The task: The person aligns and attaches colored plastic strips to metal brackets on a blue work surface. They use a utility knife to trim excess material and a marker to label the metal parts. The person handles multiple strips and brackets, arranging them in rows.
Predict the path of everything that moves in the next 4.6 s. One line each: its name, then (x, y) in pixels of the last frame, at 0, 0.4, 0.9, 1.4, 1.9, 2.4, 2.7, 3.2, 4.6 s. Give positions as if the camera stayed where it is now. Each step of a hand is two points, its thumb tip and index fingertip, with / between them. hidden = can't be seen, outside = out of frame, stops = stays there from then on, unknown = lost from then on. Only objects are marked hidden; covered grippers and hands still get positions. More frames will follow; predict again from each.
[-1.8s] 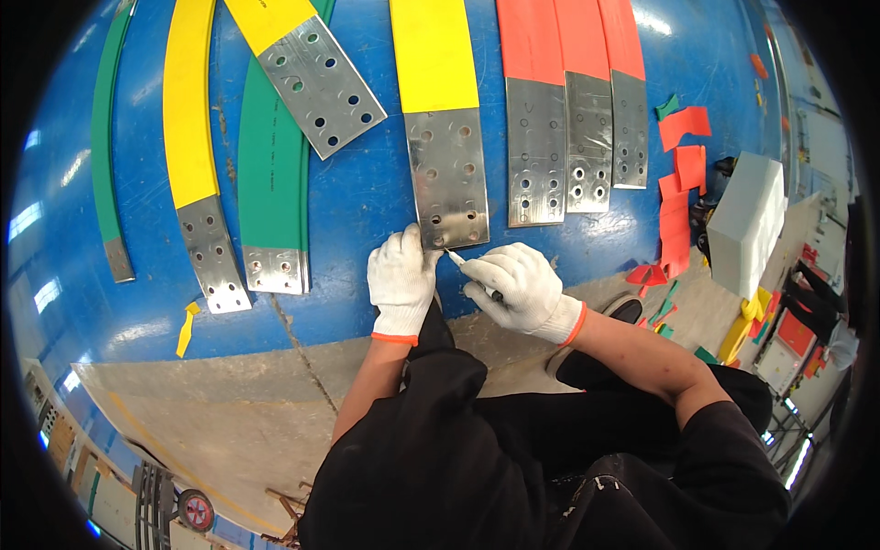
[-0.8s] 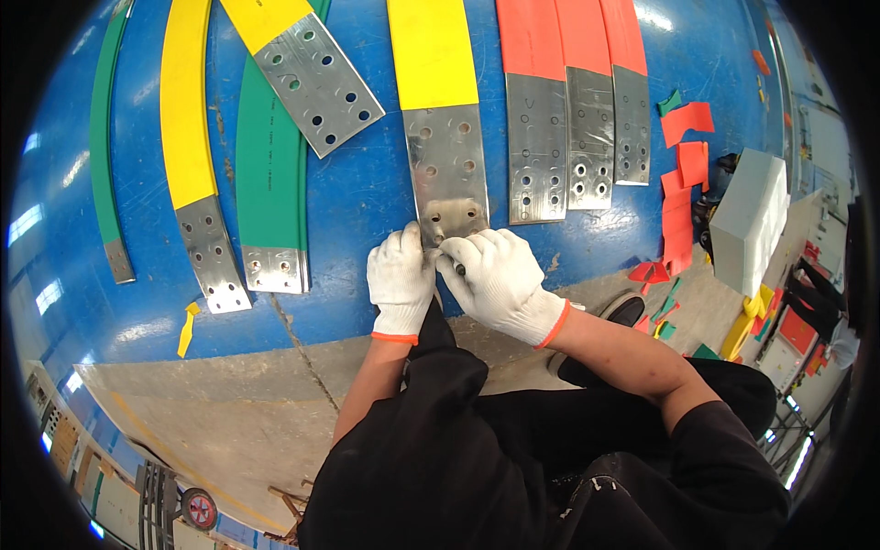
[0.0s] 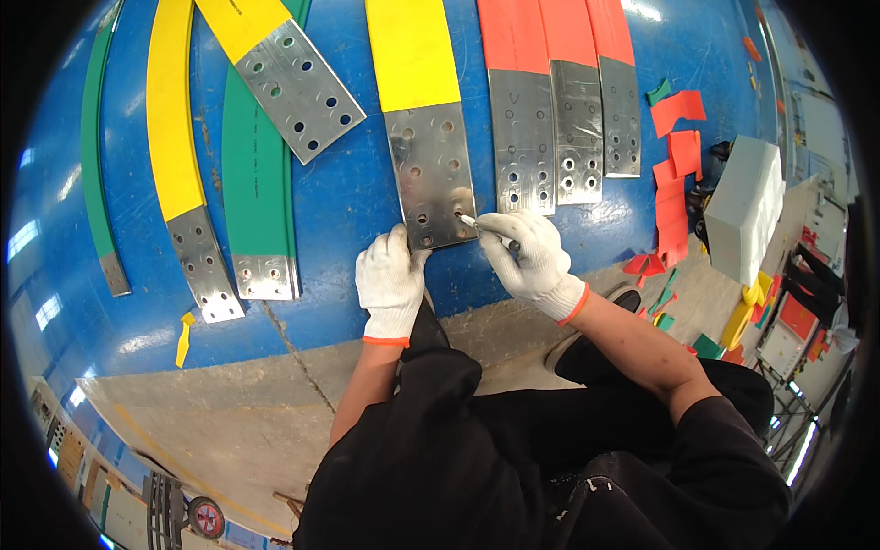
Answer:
white marker pen: (488, 231) (487, 228) (485, 224) (486, 232) (488, 253) (482, 255) (484, 236) (440, 189) (423, 111)
right hand: (482, 238)/(481, 221) (482, 233)/(480, 216) (479, 231)/(480, 214) (475, 239)/(479, 226) (482, 263)/(482, 245) (471, 252)/(471, 241) (471, 243)/(470, 220) (433, 197)/(432, 175) (401, 121)/(416, 116)

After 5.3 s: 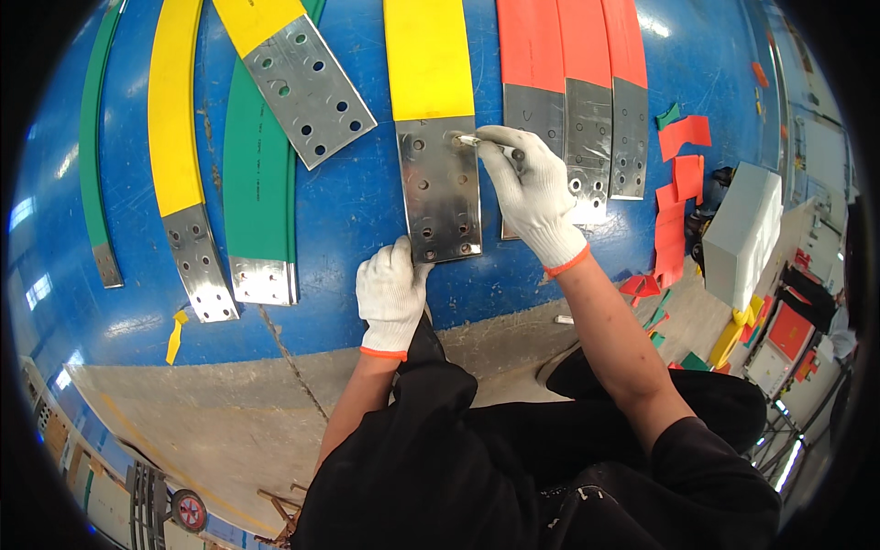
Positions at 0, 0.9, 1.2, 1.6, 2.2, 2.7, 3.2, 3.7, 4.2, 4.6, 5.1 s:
white marker pen: (490, 146) (493, 195) (483, 169) (547, 199) (667, 241) (646, 245) (655, 240) (644, 222) (639, 217) (634, 212) (625, 229)
yellow strip with printed text and metal ends: (257, 18) (257, 18) (257, 18) (257, 18) (257, 18) outside outside (142, 38) (149, 56) (161, 62) (156, 42)
left hand: (428, 264)/(406, 238) (426, 262)/(406, 237) (426, 262)/(405, 237) (430, 260)/(408, 237) (366, 175)/(282, 149) (380, 108)/(285, 83) (288, 168)/(203, 132) (187, 232)/(127, 190) (192, 244)/(135, 200) (204, 240)/(143, 196) (108, 237)/(71, 215)
right hand: (481, 146)/(481, 137) (488, 201)/(488, 186) (474, 172)/(475, 169) (538, 207)/(540, 187) (657, 267)/(651, 255) (629, 282)/(628, 260) (638, 275)/(640, 251) (632, 261)/(631, 238) (631, 251)/(630, 234) (627, 242)/(624, 227) (618, 265)/(616, 245)

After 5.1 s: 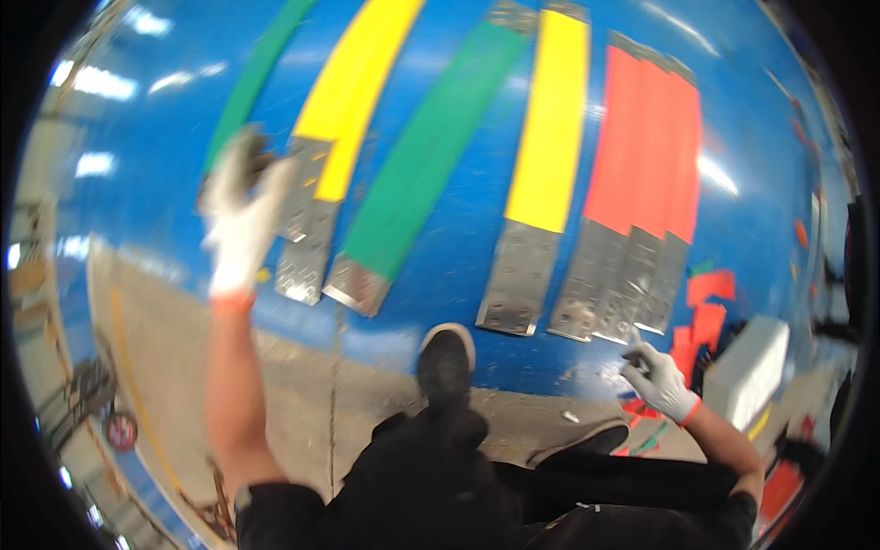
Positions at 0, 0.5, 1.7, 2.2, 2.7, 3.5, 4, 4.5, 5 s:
white marker pen: (637, 342) (644, 364) (663, 317) (658, 295) (609, 277) (525, 264) (621, 254) (433, 167) (429, 160)
wide green strip with metal ends: (428, 147) (428, 147) (428, 147) (428, 147) (436, 137) (445, 124) stops
left hand: (276, 175)/(248, 136) (646, 424)/(789, 298) unknown
right hand: (624, 370)/(627, 354) (629, 389)/(631, 372) (650, 338)/(649, 328) (644, 319)/(647, 307) (595, 320)/(596, 301) (519, 306)/(517, 287) (597, 292)/(603, 275) (432, 208)/(423, 179) (425, 190)/(426, 179)

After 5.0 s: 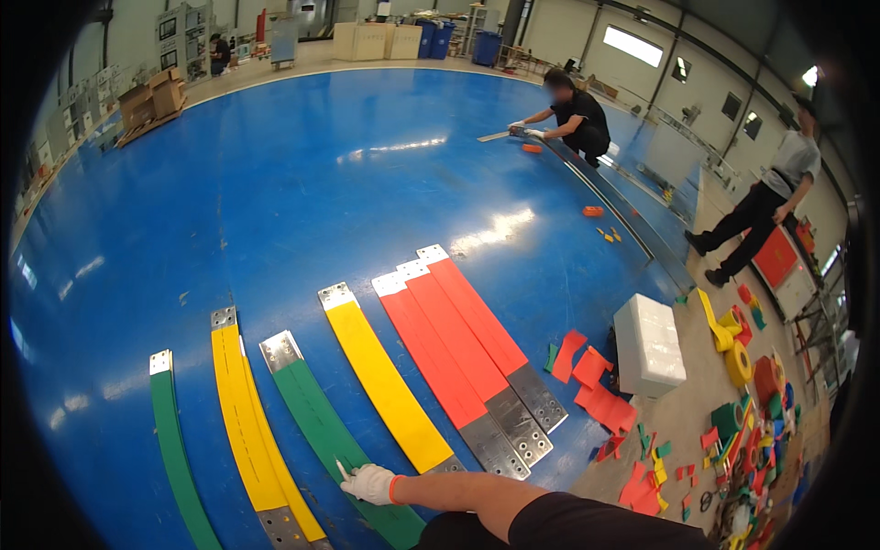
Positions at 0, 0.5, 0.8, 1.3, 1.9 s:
white marker pen: (344, 472) (356, 471) (364, 470) outside outside
narrow green strip with metal ends: (173, 456) (173, 456) (175, 464) (177, 473) (175, 477)
left hand: outside outside outside/(192, 544) outside outside
right hand: (359, 491)/(352, 483) (358, 503)/(354, 486) (343, 485)/(355, 470) outside outside

